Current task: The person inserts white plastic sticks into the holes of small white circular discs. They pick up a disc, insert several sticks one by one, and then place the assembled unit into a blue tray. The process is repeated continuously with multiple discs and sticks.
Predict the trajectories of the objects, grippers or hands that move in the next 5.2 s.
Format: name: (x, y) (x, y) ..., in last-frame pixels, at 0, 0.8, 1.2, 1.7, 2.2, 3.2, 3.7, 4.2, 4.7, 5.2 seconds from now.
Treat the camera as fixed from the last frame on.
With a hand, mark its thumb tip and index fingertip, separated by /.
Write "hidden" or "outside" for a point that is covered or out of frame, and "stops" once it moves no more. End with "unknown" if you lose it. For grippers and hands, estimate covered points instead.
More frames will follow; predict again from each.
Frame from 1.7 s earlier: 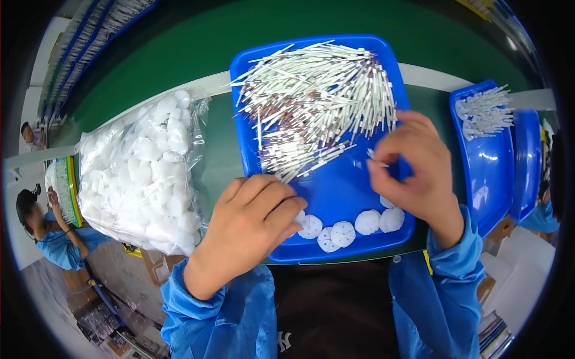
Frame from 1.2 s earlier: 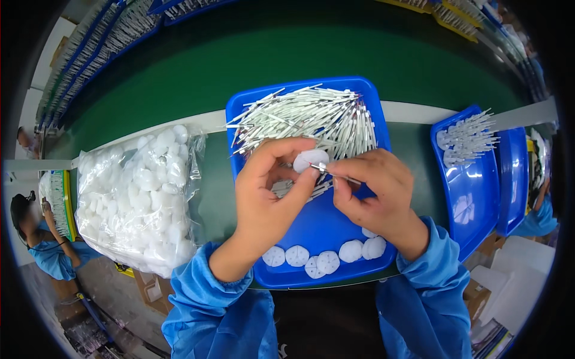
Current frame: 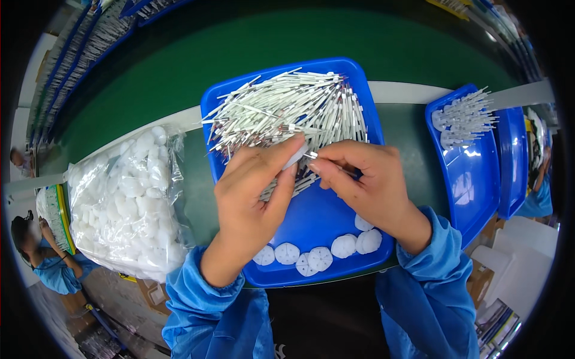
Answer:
white perforated plastic disc: (296, 155) (289, 171) (308, 179) (310, 178) (299, 185) (282, 159) (277, 155) (295, 170) (291, 168) (302, 171)
thin white plastic stick: (328, 163) hidden hidden hidden (313, 216) (305, 195) (311, 177) (315, 188) hidden hidden
thin white plastic stick: hidden hidden hidden hidden hidden (369, 133) (322, 163) (326, 170) (310, 159) hidden
left hand: (287, 168)/(298, 136) (305, 183)/(298, 143) (302, 189)/(310, 157) (307, 193)/(317, 163) (311, 203)/(311, 168) (287, 167)/(286, 133) (284, 165)/(278, 135) (283, 176)/(294, 148) (294, 182)/(290, 148) (301, 181)/(304, 155)
right hand: (311, 169)/(318, 162) (314, 175)/(314, 149) (311, 188)/(313, 161) (320, 185)/(317, 169) (336, 89)/(335, 87) (346, 145)/(354, 128) (320, 172)/(318, 158) (307, 174)/(314, 165) (307, 168)/(312, 159) (317, 175)/(311, 147)

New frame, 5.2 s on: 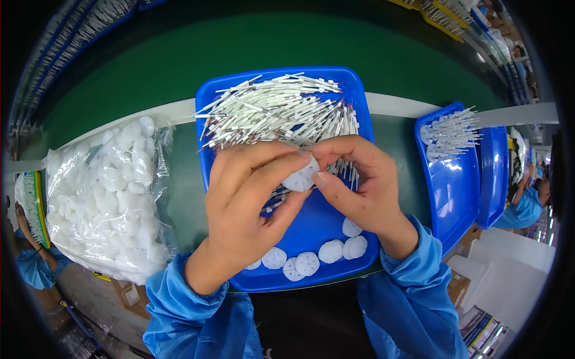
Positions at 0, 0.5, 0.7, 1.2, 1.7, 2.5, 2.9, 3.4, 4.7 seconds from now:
white perforated plastic disc: (300, 173) (307, 180) (309, 181) (322, 193) (290, 171) (272, 150) (283, 156) (291, 168) (304, 182)
thin white plastic stick: hidden hidden hidden (312, 212) (293, 216) (284, 194) (293, 188) (311, 194) hidden
thin white plastic stick: hidden hidden hidden (322, 212) (304, 210) (294, 185) (302, 180) hidden hidden
thin white plastic stick: hidden hidden hidden hidden (309, 128) (311, 169) (311, 164) (307, 160) hidden
left hand: (297, 184)/(306, 157) (294, 187)/(312, 164) (296, 188)/(316, 161) (301, 199)/(322, 183) (290, 177)/(295, 150) (270, 162)/(270, 132) (276, 168)/(288, 138) (282, 184)/(291, 148) (299, 194)/(309, 165)
right hand: (313, 178)/(310, 150) (318, 183)/(316, 157) (320, 185)/(317, 158) (327, 144)/(328, 148) (320, 137)/(318, 124) (316, 182)/(308, 161) (311, 177)/(310, 162) (308, 168)/(311, 159) (314, 188)/(316, 158)

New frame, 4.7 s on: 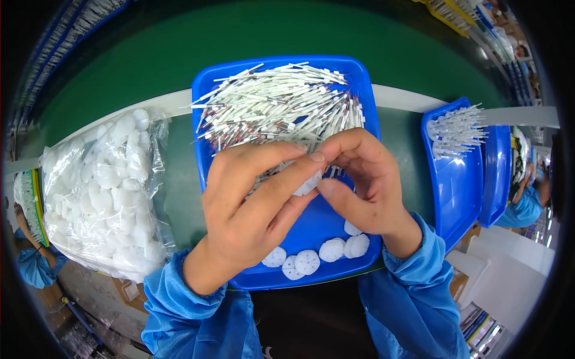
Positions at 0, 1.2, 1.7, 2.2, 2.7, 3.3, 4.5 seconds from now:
white perforated plastic disc: (305, 179) (282, 152) (280, 149) (291, 157) (291, 167) (301, 176) (306, 178)
thin white plastic stick: hidden (283, 201) (295, 190) hidden hidden hidden hidden
thin white plastic stick: hidden (308, 189) (311, 177) hidden hidden hidden hidden
thin white plastic stick: hidden (328, 162) (314, 161) (308, 157) (305, 162) hidden hidden
left hand: (299, 191)/(311, 162) (275, 162)/(283, 130) (279, 166)/(286, 134) (283, 172)/(294, 142) (292, 185)/(293, 150) (300, 191)/(312, 151) (311, 202)/(322, 171)
right hand: (316, 185)/(318, 154) (322, 168)/(321, 153) (312, 172)/(312, 160) (316, 168)/(321, 158) (309, 173)/(314, 160) (318, 179)/(316, 153) (336, 148)/(335, 141)

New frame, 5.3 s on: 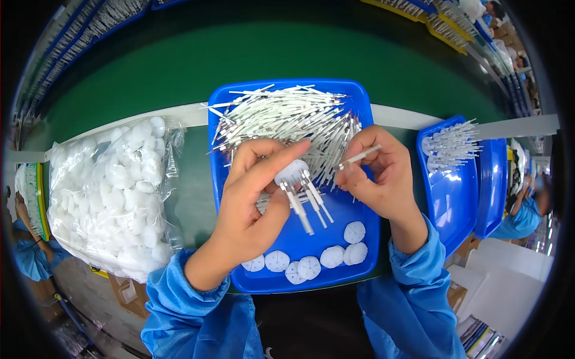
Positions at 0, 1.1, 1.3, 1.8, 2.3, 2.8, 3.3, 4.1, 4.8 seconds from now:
white perforated plastic disc: (291, 172) (300, 169) (303, 171) (297, 175) (298, 183) (310, 194) (316, 196) (318, 227) (374, 230)
thin white plastic stick: (359, 156) (334, 181) (325, 171) (312, 173) hidden hidden hidden hidden hidden
left hand: (276, 194)/(304, 145) (287, 180)/(305, 153) (290, 185)/(305, 157) (291, 194)/(296, 163) (307, 204)/(305, 160) (307, 204)/(317, 172) (316, 213)/(315, 182) (299, 232)/(309, 219) (192, 138)/(214, 109)
right hand: (344, 168)/(350, 159) (317, 181)/(327, 174) (323, 176)/(331, 169) (321, 187)/(322, 172) (328, 184)/(331, 152) (317, 199)/(319, 172) (325, 190)/(322, 175) (333, 235)/(335, 223) (385, 236)/(390, 226)

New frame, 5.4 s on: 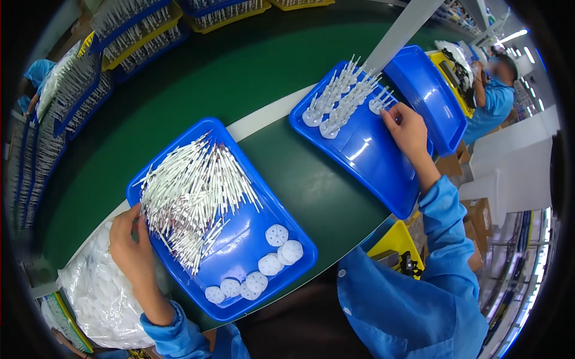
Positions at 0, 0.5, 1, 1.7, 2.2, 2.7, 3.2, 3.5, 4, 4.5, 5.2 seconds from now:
white perforated plastic disc: (231, 287) (231, 287) (231, 287) (213, 269) (179, 211) (181, 208) (195, 213) (194, 209) (202, 215) (205, 214) (213, 217)
thin white plastic stick: hidden hidden hidden (226, 220) (214, 204) (210, 207) (201, 202) (210, 199) hidden hidden hidden
left hand: (138, 218)/(136, 208) (174, 241)/(148, 209) (212, 253)/(179, 206) (220, 273)/(214, 257) (189, 215)/(174, 193) (187, 215)/(174, 196) (202, 224)/(187, 201) (211, 226)/(185, 200) (212, 227)/(192, 207) (209, 227)/(193, 201) (214, 229)/(199, 204)
right hand: (382, 114)/(389, 115) (379, 118)/(378, 107) (249, 240)/(243, 236) (238, 222)/(229, 215) (215, 207)/(196, 201) (213, 213)/(202, 203) (206, 205)/(204, 201) (214, 208)/(205, 199) (214, 215)/(201, 195) (219, 216)/(209, 194) (226, 215)/(217, 196)

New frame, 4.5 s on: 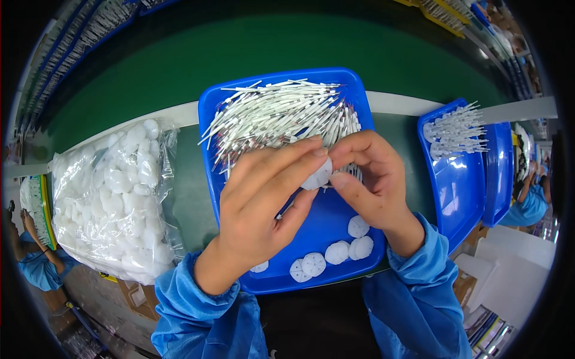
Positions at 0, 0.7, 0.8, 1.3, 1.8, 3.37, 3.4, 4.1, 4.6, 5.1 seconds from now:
white perforated plastic disc: (316, 173) (321, 180) (322, 180) (270, 153) (291, 164) (302, 170) (300, 171) (314, 181) stops
thin white plastic stick: hidden hidden hidden (289, 184) (315, 198) hidden hidden hidden hidden hidden
thin white plastic stick: hidden hidden hidden hidden (345, 166) (323, 166) (323, 166) hidden hidden hidden
left hand: (303, 188)/(321, 153) (307, 192)/(324, 160) (307, 193)/(326, 160) (271, 160)/(278, 135) (295, 172)/(298, 142) (309, 191)/(298, 147) (309, 192)/(298, 148) (307, 194)/(322, 158) (303, 192)/(327, 160) (303, 192)/(317, 156)
right hand: (327, 181)/(330, 152) (331, 184)/(333, 158) (330, 183)/(332, 160) (326, 193)/(320, 186) (334, 177)/(339, 161) (318, 171)/(320, 153) (320, 172)/(322, 151) (325, 186)/(329, 159) (333, 187)/(330, 157) (337, 178)/(335, 174)

